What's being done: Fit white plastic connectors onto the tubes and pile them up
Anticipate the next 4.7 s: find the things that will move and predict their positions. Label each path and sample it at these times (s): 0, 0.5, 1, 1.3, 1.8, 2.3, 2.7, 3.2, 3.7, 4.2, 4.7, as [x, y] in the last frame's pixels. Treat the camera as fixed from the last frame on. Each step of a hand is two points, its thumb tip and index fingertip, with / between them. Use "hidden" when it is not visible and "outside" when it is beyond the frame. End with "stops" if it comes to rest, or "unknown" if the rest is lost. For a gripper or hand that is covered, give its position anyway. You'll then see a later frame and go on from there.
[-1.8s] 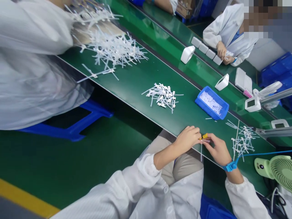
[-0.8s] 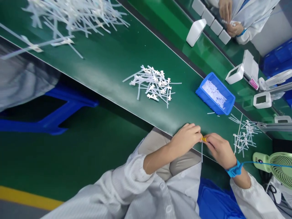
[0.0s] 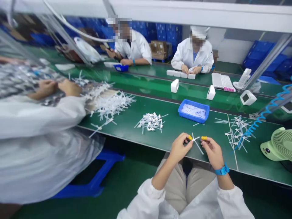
white connector with translucent tubes: [195, 140] [198, 142] [199, 143] [197, 143] [198, 145] [199, 147] [199, 146] [220, 128] stops
left hand: [192, 141]/[192, 142] [196, 145]/[196, 142] [195, 141]/[195, 138] [195, 141]/[193, 142] [197, 144]/[195, 146] [198, 146]/[198, 148] [197, 145]/[197, 147] [221, 128]/[219, 128] [213, 130]/[215, 127] unknown
right hand: [202, 141]/[201, 139] [200, 144]/[198, 142] [203, 144]/[200, 144] [204, 144]/[200, 144] [201, 145]/[198, 145] [200, 146]/[198, 150] [200, 146]/[197, 147] [200, 145]/[197, 145] [200, 143]/[197, 145] [202, 142]/[199, 144] [204, 141]/[200, 141]

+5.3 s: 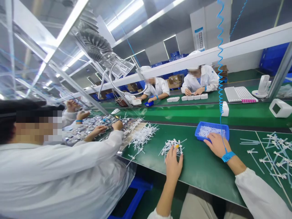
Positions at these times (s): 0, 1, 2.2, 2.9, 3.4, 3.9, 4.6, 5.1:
left hand: [180, 154]/[178, 147] [179, 154]/[180, 152] [176, 155]/[176, 152] [174, 156]/[173, 153] [176, 155]/[175, 152] [175, 153]/[175, 152] unknown

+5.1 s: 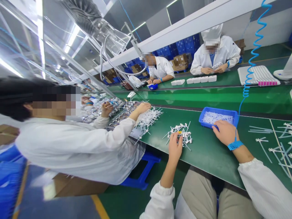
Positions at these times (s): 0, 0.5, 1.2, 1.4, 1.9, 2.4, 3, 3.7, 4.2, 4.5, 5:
white connector with translucent tubes: hidden hidden hidden hidden hidden [173, 135] [164, 138] [219, 143] [222, 140] [225, 146] [226, 149]
white connector with translucent tubes: hidden hidden hidden hidden hidden hidden [166, 139] [218, 144] [219, 140] [221, 144] [225, 149]
left hand: [181, 136]/[181, 133] [182, 137]/[184, 132] [185, 138]/[186, 134] [183, 139]/[185, 136] [180, 138]/[182, 134] [174, 137]/[174, 135] [164, 139]/[163, 137] [222, 141]/[220, 142] [223, 142]/[224, 140] [222, 150]/[226, 148] [222, 150]/[228, 147]
right hand: [214, 126]/[215, 127] [214, 126]/[215, 128] [214, 126]/[215, 127] [214, 126]/[215, 127] [214, 126]/[215, 128] [214, 126]/[215, 127] [214, 127]/[213, 125] [218, 122]/[213, 120] [223, 120]/[217, 117] [222, 119]/[217, 118] [222, 116]/[224, 115]

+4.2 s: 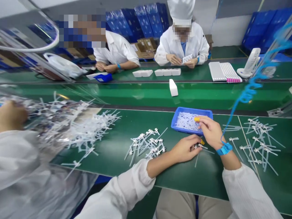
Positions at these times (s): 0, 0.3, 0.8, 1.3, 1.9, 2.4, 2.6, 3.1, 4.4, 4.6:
white connector with translucent tubes: [199, 147] [204, 152] [205, 155] [204, 163] [204, 167] [205, 167] [216, 164] [209, 163] [211, 158] [212, 157]
white connector with translucent tubes: [197, 147] [199, 151] [203, 156] [202, 157] [201, 158] [201, 158] [200, 159] [202, 163] [200, 168] [200, 169]
short translucent tube: hidden hidden [199, 122] [218, 157] hidden hidden hidden hidden [216, 157] [215, 156]
left hand: [201, 149]/[202, 146] [200, 157]/[205, 154] [200, 157]/[206, 153] [200, 162]/[206, 161] [202, 162]/[206, 159] [200, 159]/[207, 158] [198, 159]/[205, 160] [202, 167]/[212, 163] [208, 160]/[210, 157] [210, 159]/[211, 155]
right hand: [200, 124]/[194, 121] [199, 124]/[193, 122] [199, 121]/[201, 119] [220, 157]/[221, 153] [209, 170]/[207, 169] [209, 169]/[210, 168] [217, 164]/[217, 162] [226, 158]/[225, 151] [218, 159]/[219, 156] [218, 157]/[217, 155]

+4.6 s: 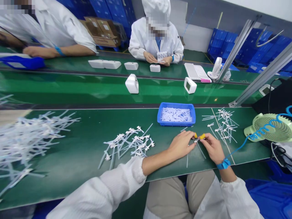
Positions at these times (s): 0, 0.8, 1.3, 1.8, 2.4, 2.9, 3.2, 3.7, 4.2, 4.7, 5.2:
white connector with translucent tubes: [196, 141] [197, 144] [197, 145] [197, 145] [197, 145] [197, 146] [197, 146] [197, 147] [198, 143] stops
white connector with translucent tubes: [188, 154] [188, 159] [187, 160] [188, 159] [187, 159] [188, 158] [189, 156] [189, 157] [189, 156] [187, 143] [188, 142]
short translucent tube: [198, 139] [200, 144] [200, 145] [199, 145] [199, 145] [200, 145] [200, 144] [201, 143] [202, 142] [201, 138] [199, 132]
right hand: [201, 139]/[199, 139] [201, 143]/[201, 143] [200, 144]/[201, 144] [200, 145]/[200, 143] [199, 145]/[199, 144] [199, 146]/[198, 145] [199, 145]/[197, 147] [197, 145]/[198, 149] [206, 143]/[207, 137] [200, 144]/[200, 142] [201, 145]/[202, 141]

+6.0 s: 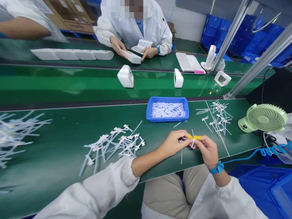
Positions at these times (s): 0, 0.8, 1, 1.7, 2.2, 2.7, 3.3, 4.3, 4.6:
white connector with translucent tubes: [193, 140] [227, 131] [224, 120] hidden hidden hidden hidden hidden hidden
white connector with translucent tubes: [182, 141] [183, 142] [183, 142] [188, 141] stops
short translucent tube: hidden hidden hidden hidden [174, 106] [191, 141] stops
left hand: [193, 140]/[191, 144] [180, 143]/[187, 139] [180, 145]/[185, 144] [189, 145]/[188, 142] [189, 145]/[188, 142] [187, 144]/[189, 139] [187, 144]/[188, 140] stops
right hand: [195, 140]/[193, 142] [229, 132]/[225, 130] [226, 122]/[225, 117] [170, 113]/[169, 111] [175, 108]/[171, 104] [193, 141]/[194, 140] [190, 142]/[192, 141] [189, 142]/[190, 142] [190, 142]/[190, 144]

